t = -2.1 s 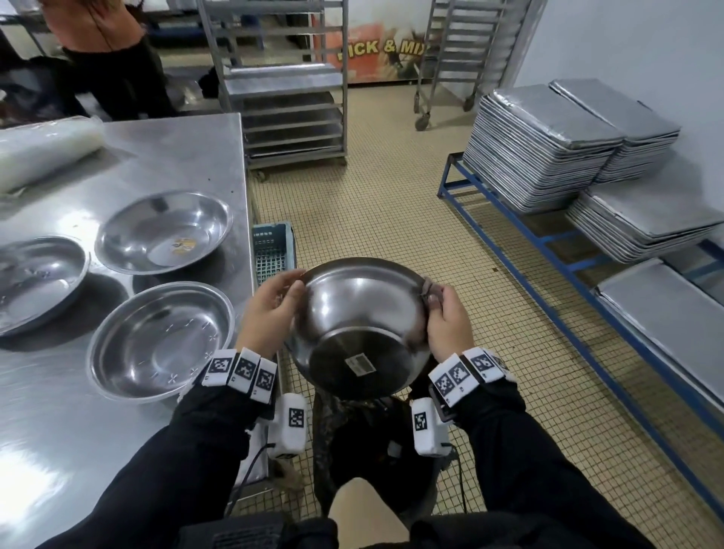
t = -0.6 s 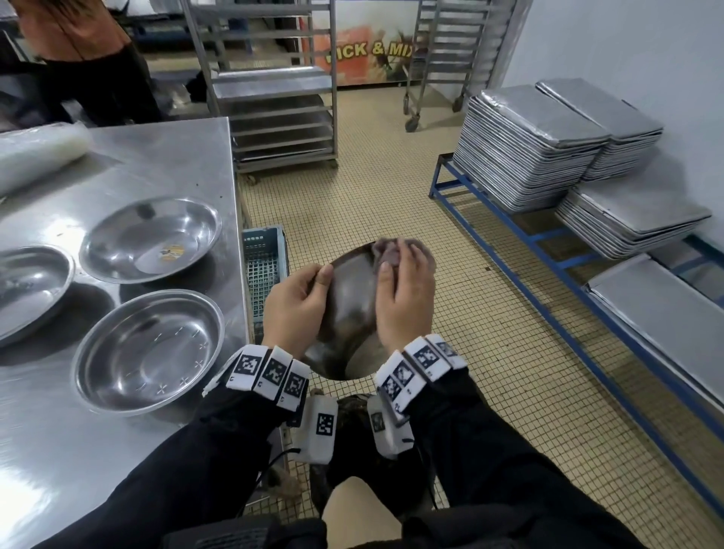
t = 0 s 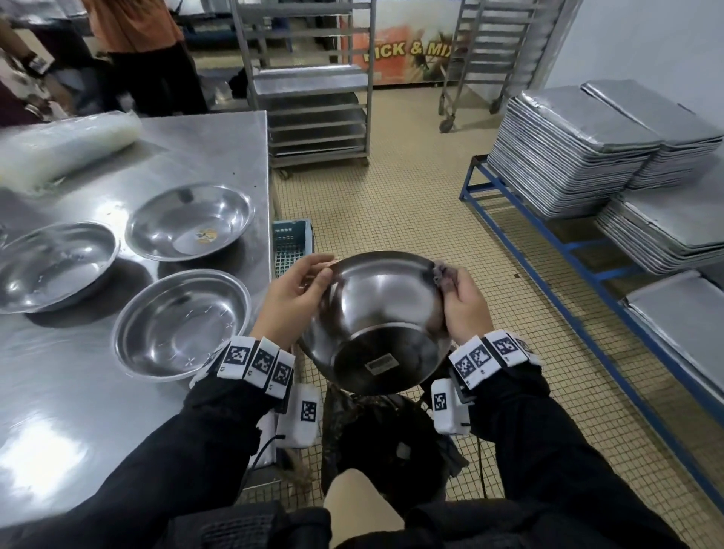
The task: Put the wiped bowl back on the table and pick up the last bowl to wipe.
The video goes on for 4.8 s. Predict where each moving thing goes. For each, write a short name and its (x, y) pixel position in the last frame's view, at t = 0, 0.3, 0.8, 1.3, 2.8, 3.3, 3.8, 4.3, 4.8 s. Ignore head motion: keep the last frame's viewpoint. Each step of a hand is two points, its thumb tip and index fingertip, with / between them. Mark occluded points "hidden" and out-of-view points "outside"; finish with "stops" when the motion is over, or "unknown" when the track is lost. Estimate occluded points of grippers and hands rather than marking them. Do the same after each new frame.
large steel bowl: (377, 323) (372, 334) (352, 359) (342, 378) (359, 298) (324, 291) (373, 326) (359, 304) (359, 257)
purple-grey cloth: (443, 275) (388, 268) (381, 282) (349, 292) hidden (414, 340) (345, 287) (358, 331) (363, 297)
left hand: (329, 276)/(337, 261) (341, 278)/(339, 288) (291, 332)/(308, 342) (295, 323)/(320, 331) (318, 329)/(271, 310) (295, 345)/(281, 328) (324, 320)/(329, 313) (305, 325)/(319, 316) (314, 307)/(302, 273)
right hand: (444, 271)/(434, 275) (395, 266)/(387, 265) (391, 296)/(376, 285) (349, 331)/(334, 308) (420, 313)/(416, 305) (425, 295)/(412, 313) (349, 291)/(340, 283) (368, 320)/(358, 313) (373, 296)/(358, 285)

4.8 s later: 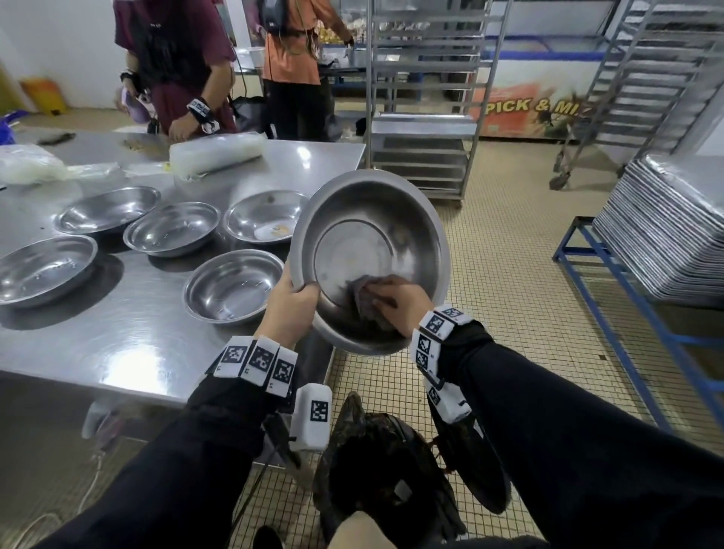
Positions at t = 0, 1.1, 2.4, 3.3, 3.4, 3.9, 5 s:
large steel bowl: (369, 260) (345, 257) (307, 245) (318, 256) (324, 242) (329, 265) (308, 258)
purple-grey cloth: (369, 299) (362, 301) (386, 310) (333, 311) (333, 299) (415, 243) (378, 267)
left hand: (313, 287)/(314, 259) (292, 273)/(291, 258) (289, 309)/(286, 297) (272, 277)/(274, 269) (279, 269)/(281, 264) (286, 297)/(282, 284) (272, 295)/(269, 271)
right hand: (377, 300)/(368, 288) (343, 324)/(338, 309) (382, 292)/(382, 292) (303, 325)/(300, 315) (304, 311)/(300, 302) (401, 259)/(414, 242) (364, 288)/(361, 270)

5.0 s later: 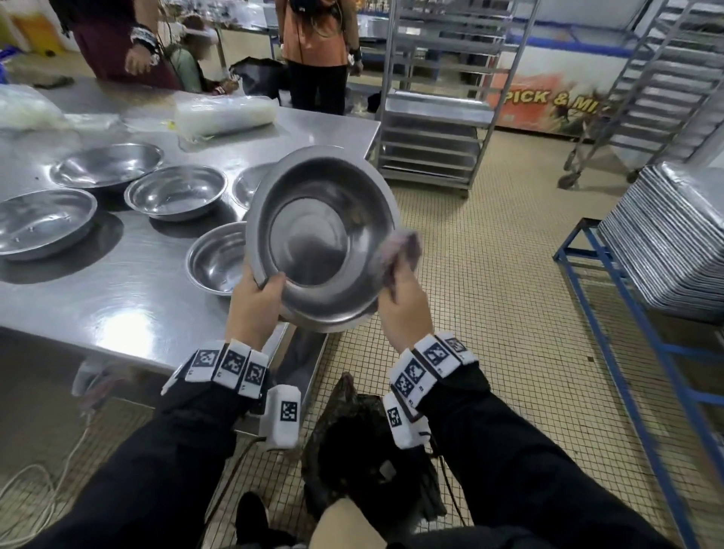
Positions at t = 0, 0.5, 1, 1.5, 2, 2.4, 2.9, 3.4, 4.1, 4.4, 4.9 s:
large steel bowl: (325, 238) (330, 240) (339, 234) (357, 250) (362, 211) (329, 220) (353, 262) (348, 241) (351, 274) (355, 220) (314, 251)
purple-grey cloth: (396, 254) (365, 274) (379, 264) (450, 238) (451, 259) (419, 274) (335, 304) (351, 296) (432, 275) (423, 271) (405, 275)
left hand: (284, 272)/(283, 247) (278, 262)/(283, 252) (288, 258)/(292, 247) (301, 260)/(304, 256) (332, 268)/(316, 247) (289, 264)/(290, 251) (296, 252)/(297, 269) (291, 243)/(295, 260) (294, 262)/(297, 256) (334, 274)/(308, 242) (280, 277)/(280, 259)
right hand: (380, 274)/(378, 255) (338, 300)/(343, 280) (350, 288)/(357, 265) (433, 239)/(434, 249) (424, 253)/(431, 257) (414, 268)/(408, 266) (315, 333)/(311, 297) (326, 305)/(319, 307) (421, 275)/(419, 279) (412, 267)/(414, 265) (396, 281)/(391, 280)

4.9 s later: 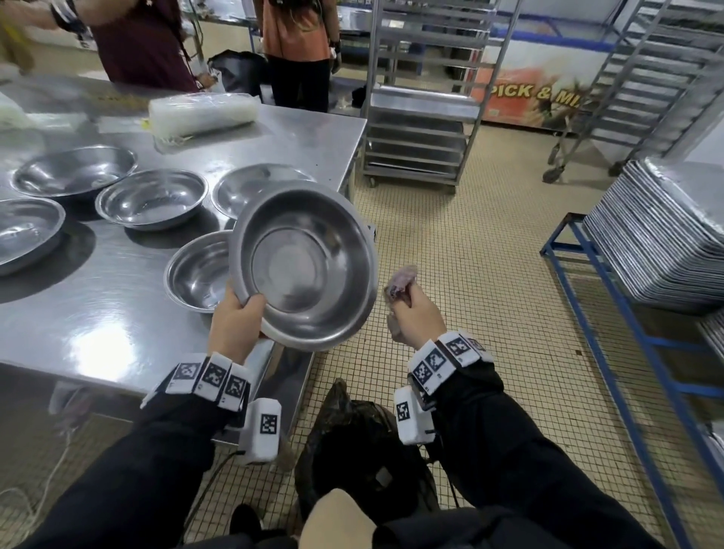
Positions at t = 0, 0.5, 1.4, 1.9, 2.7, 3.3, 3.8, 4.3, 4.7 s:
large steel bowl: (303, 266) (331, 279) (322, 283) (327, 264) (332, 269) (354, 235) (332, 250) (337, 223) (322, 229)
purple-grey cloth: (399, 288) (365, 301) (391, 239) (414, 260) (417, 279) (446, 265) (432, 265) (420, 272) (424, 248)
left hand: (268, 294)/(267, 276) (276, 264)/(283, 271) (254, 272)/(263, 272) (261, 271)/(265, 270) (268, 278)/(282, 276) (293, 243)/(318, 263) (241, 199)/(290, 208) (279, 247)/(308, 255) (242, 193)/(281, 206)
right hand: (391, 295)/(385, 293) (342, 330)/(345, 305) (397, 246)/(400, 235) (411, 262)/(418, 260) (411, 278)/(414, 281) (435, 263)/(450, 260) (421, 265)/(427, 263) (407, 270)/(427, 268) (420, 247)/(430, 241)

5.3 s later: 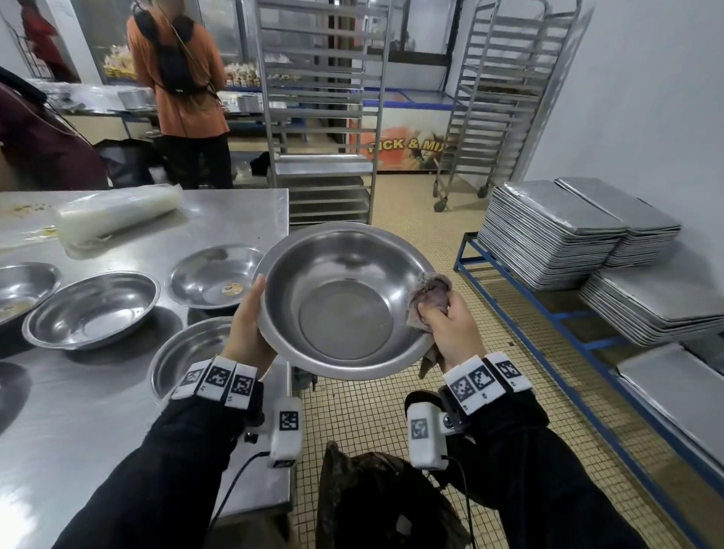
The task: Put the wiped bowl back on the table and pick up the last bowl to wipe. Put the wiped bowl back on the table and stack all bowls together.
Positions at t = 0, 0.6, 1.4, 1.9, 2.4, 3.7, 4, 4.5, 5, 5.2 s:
large steel bowl: (346, 300) (344, 269) (358, 256) (285, 308) (71, 416) (114, 418) (120, 414) (124, 458) stops
purple-grey cloth: (428, 299) (422, 291) (433, 285) (377, 290) (177, 375) (178, 474) stops
steel bowl with yellow sticker: (215, 277) (215, 277) (215, 277) (215, 277) (215, 277) (215, 277) (215, 277) (215, 277) (228, 279) (234, 281)
left hand: (267, 275)/(298, 278) (311, 278)/(308, 274) (355, 303)/(349, 298) (224, 329)/(245, 331) outside outside outside (68, 325)/(74, 329) (176, 288)/(178, 299) (182, 290)/(182, 298)
right hand: (423, 303)/(425, 297) (416, 301)/(425, 287) (429, 300)/(447, 284) (375, 301)/(383, 282) (152, 404)/(168, 367) (105, 440)/(128, 418) (107, 427)/(128, 401) (199, 301)/(196, 308) (269, 267)/(284, 267) (268, 280)/(278, 282)

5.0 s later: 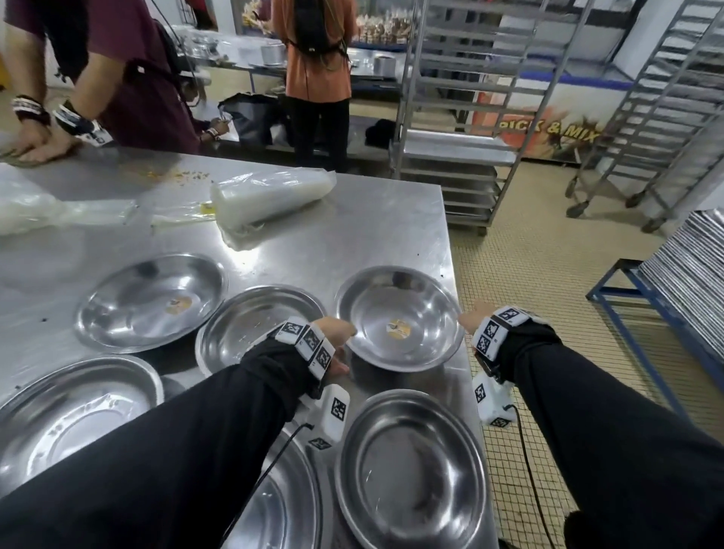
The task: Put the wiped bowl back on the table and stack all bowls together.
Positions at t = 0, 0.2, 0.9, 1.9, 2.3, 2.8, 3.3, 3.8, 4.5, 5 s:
steel bowl with yellow sticker: (398, 318) (399, 317) (381, 306) (255, 471) (266, 482) (266, 482) (266, 482) (266, 482) (266, 482) hidden
steel bowl with yellow sticker: (150, 302) (150, 302) (150, 302) (150, 302) (150, 302) (150, 302) (159, 299) (139, 250) (200, 450) (217, 509)
left hand: (354, 334)/(348, 340) (356, 333)/(351, 339) (302, 336)/(299, 328) outside (55, 445)/(60, 446) (53, 340)/(46, 352) (93, 319)/(90, 325) (46, 266)/(27, 279) (59, 537)/outside outside
right hand: (457, 318)/(469, 317) (448, 331)/(457, 333) (450, 348)/(450, 341) outside (233, 438)/(235, 406) (209, 291)/(224, 276) (209, 294)/(220, 291) (224, 247)/(224, 249) (295, 451)/(289, 442) (305, 506)/(311, 488)

